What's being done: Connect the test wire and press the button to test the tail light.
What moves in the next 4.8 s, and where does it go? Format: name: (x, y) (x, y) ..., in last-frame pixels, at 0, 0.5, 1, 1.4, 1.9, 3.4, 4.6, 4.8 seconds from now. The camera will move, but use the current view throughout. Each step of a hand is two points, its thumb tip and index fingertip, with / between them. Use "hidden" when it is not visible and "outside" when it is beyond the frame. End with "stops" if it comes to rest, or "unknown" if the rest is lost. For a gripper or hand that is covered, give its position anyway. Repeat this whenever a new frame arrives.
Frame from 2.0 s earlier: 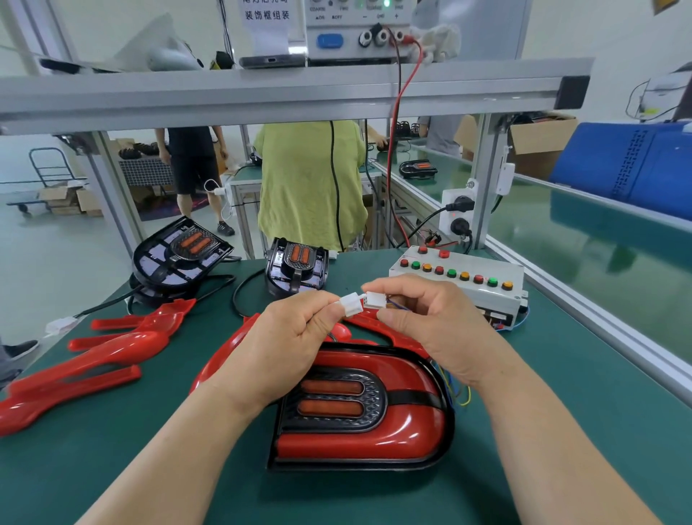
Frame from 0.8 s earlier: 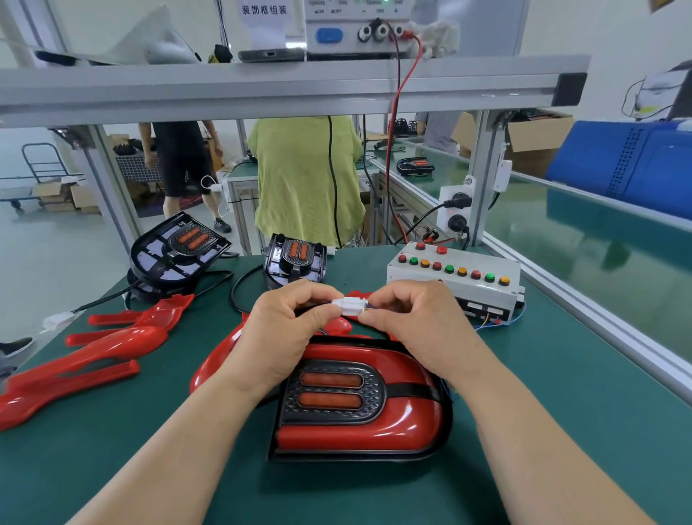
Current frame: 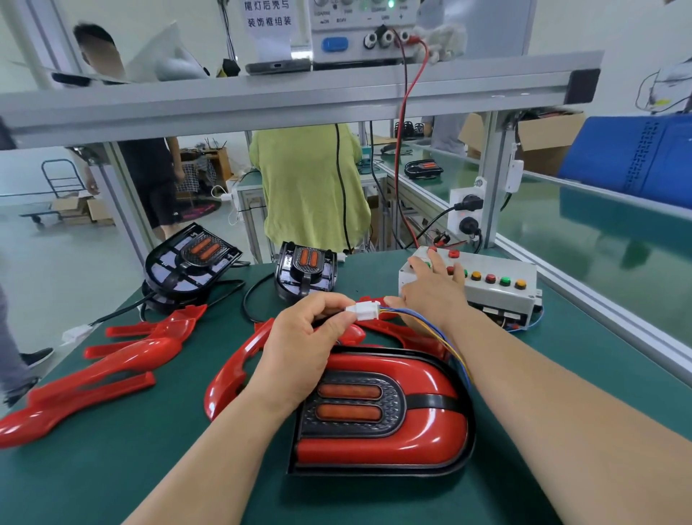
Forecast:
right hand: (383, 298)/(401, 307) (385, 294)/(404, 307) (384, 296)/(402, 308) (401, 297)/(425, 271) (427, 292)/(442, 265) (421, 288)/(434, 265) (424, 292)/(436, 262) (426, 293)/(439, 254)

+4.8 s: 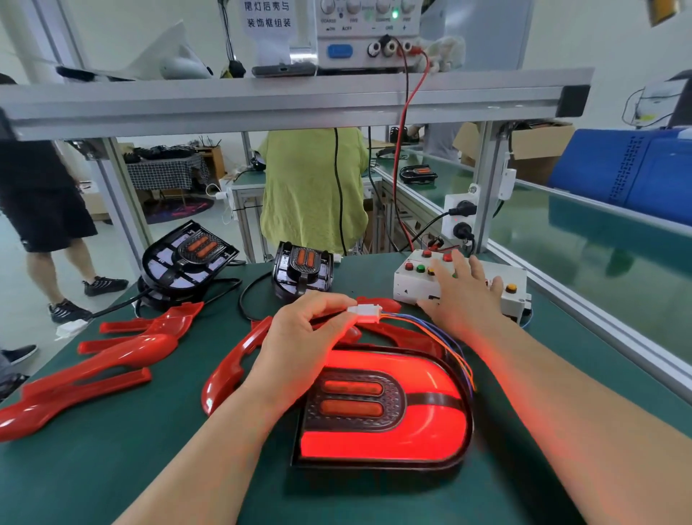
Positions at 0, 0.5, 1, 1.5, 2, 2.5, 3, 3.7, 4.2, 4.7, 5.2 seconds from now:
red and black assembled tail light: (382, 408) (382, 408) (382, 408) (382, 408) (382, 408) (382, 408) (382, 408) (390, 384) (343, 244) (347, 208) (490, 186)
multicolored test wires with white connector: (371, 314) (370, 314) (377, 315) (380, 320) (414, 320) (412, 337) (413, 343) (462, 366) stops
left hand: (353, 314)/(358, 304) (352, 313)/(360, 306) (362, 316)/(371, 310) (361, 320)/(371, 316) (335, 312)/(345, 305) (333, 315)/(341, 291) (281, 307)/(264, 335) (326, 316)/(327, 362) (280, 256)/(306, 267) (281, 252)/(309, 263) (411, 242)/(421, 238)
right hand: (420, 295)/(433, 257) (364, 324)/(363, 311) (367, 321)/(362, 318) (374, 324)/(367, 322) (409, 324)/(413, 328) (409, 338)/(401, 302) (406, 338)/(434, 366) (414, 309)/(411, 345) (458, 261)/(429, 263) (458, 241)/(376, 274) (538, 237)/(522, 216)

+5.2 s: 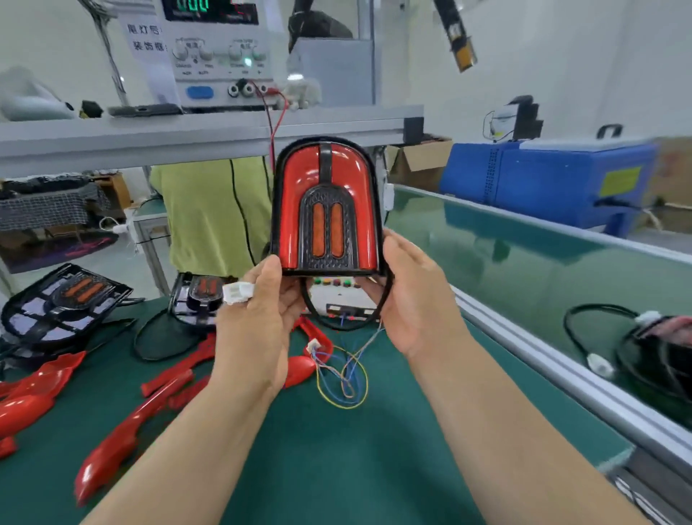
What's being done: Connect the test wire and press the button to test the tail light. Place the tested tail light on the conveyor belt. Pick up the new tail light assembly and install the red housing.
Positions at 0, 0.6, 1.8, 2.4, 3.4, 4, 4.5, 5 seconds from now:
red and black assembled tail light: (327, 208) outside outside outside hidden hidden hidden hidden
black tail light assembly with exposed LED board: (200, 300) (200, 300) (200, 300) (200, 300) (200, 300) (200, 300) (205, 303) (181, 308)
left hand: (273, 261)/(285, 256) (638, 227)/(666, 230) outside outside (193, 325)/(206, 318) (167, 306)/(137, 318) (175, 321)/(179, 328) (141, 327)/(146, 335)
right hand: (377, 244)/(362, 229) outside outside outside (258, 297)/(242, 271) (252, 338)/(239, 318) (248, 338)/(234, 314) (244, 340)/(231, 320)

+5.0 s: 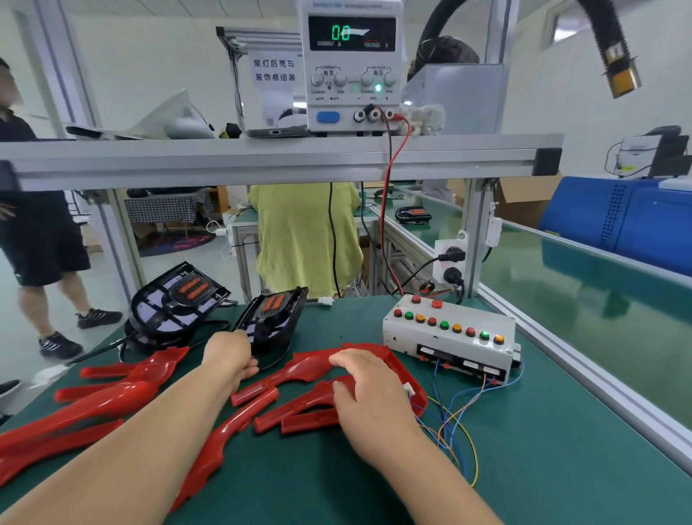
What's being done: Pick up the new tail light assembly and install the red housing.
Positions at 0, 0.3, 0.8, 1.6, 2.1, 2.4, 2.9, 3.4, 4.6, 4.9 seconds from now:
black tail light assembly with exposed LED board: (270, 318) (270, 318) (313, 331) (362, 327) (347, 336) (325, 346) (309, 352) (299, 359) (322, 377) (332, 382)
left hand: (237, 333)/(239, 341) (223, 339)/(235, 343) (257, 356)/(278, 356) (226, 357)/(231, 355) (208, 360)/(199, 346) (189, 335)/(193, 311) (171, 311)/(180, 308) (193, 314)/(205, 312) (217, 312)/(261, 323) (218, 306)/(268, 319)
right hand: (338, 373)/(326, 347) (336, 376)/(323, 351) (323, 353)/(314, 343) (398, 326)/(373, 315) (388, 324)/(356, 316) (378, 325)/(343, 323) (354, 332)/(325, 333) (353, 328)/(322, 323) (368, 339)/(323, 348) (377, 342)/(333, 354)

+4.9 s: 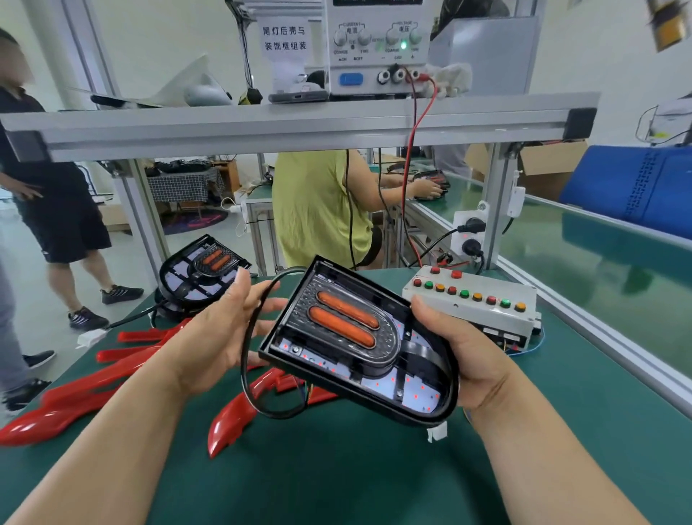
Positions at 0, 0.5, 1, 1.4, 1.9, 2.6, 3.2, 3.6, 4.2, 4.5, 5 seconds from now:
multicolored test wires with white connector: (487, 362) (487, 362) (487, 362) (487, 362) (487, 362) (487, 362) (487, 362) (446, 370) (473, 372) (486, 387) (486, 387)
black tail light assembly with exposed LED board: (360, 340) (365, 364) (394, 408) (372, 430) (363, 435) (364, 442) (352, 458) (359, 447) (363, 441) stops
curved red plastic housing piece: hidden hidden hidden (429, 351) (429, 351) (429, 351) (429, 351) (429, 351) (437, 343) (436, 347) (378, 328)
curved red plastic housing piece: (242, 407) (242, 407) (242, 407) (242, 407) (242, 407) (242, 407) (242, 407) (242, 407) (242, 407) (261, 384) (302, 356)
left hand: (248, 269)/(293, 285) (268, 315)/(317, 357) (272, 313)/(313, 330) (323, 346)/(328, 337) (310, 364)/(318, 350) (319, 369)/(341, 375) (311, 380)/(317, 402) (319, 370)/(306, 401) (242, 412)/(233, 385) (259, 409)/(258, 375) (288, 357)/(274, 322)
right hand: (405, 302)/(359, 315) (402, 317)/(364, 328) (424, 352)/(386, 363) (394, 380)/(379, 402) (381, 366)/(393, 403) (397, 383)/(392, 421) (418, 362)/(406, 405) (441, 333)/(437, 336) (444, 363)/(445, 356) (470, 377)/(445, 364) (427, 333)/(409, 317)

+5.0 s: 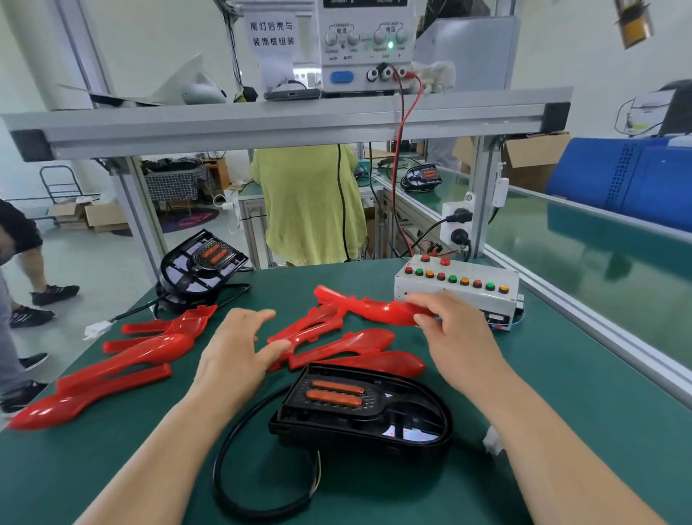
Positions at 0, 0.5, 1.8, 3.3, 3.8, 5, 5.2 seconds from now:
black tail light assembly with exposed LED board: (362, 410) (362, 410) (362, 410) (366, 382) (362, 367) (345, 344) (350, 341)
curved red plastic housing piece: (373, 308) (339, 345) (352, 337) (324, 308) (325, 293) (288, 276) (296, 274)
curved red plastic housing piece: (303, 338) (330, 327) (330, 327) (330, 327) hidden hidden hidden
left hand: (289, 341)/(274, 309) (303, 354)/(310, 331) (317, 354)/(325, 324) (303, 335)/(311, 323) (307, 335)/(312, 315) (281, 322)/(287, 305) (286, 319)/(287, 300)
right hand: (418, 314)/(401, 300) (375, 325)/(364, 322) (394, 317)/(391, 342) (397, 343)/(400, 353) (400, 323)/(396, 328) (415, 331)/(401, 330) (404, 303)/(371, 322)

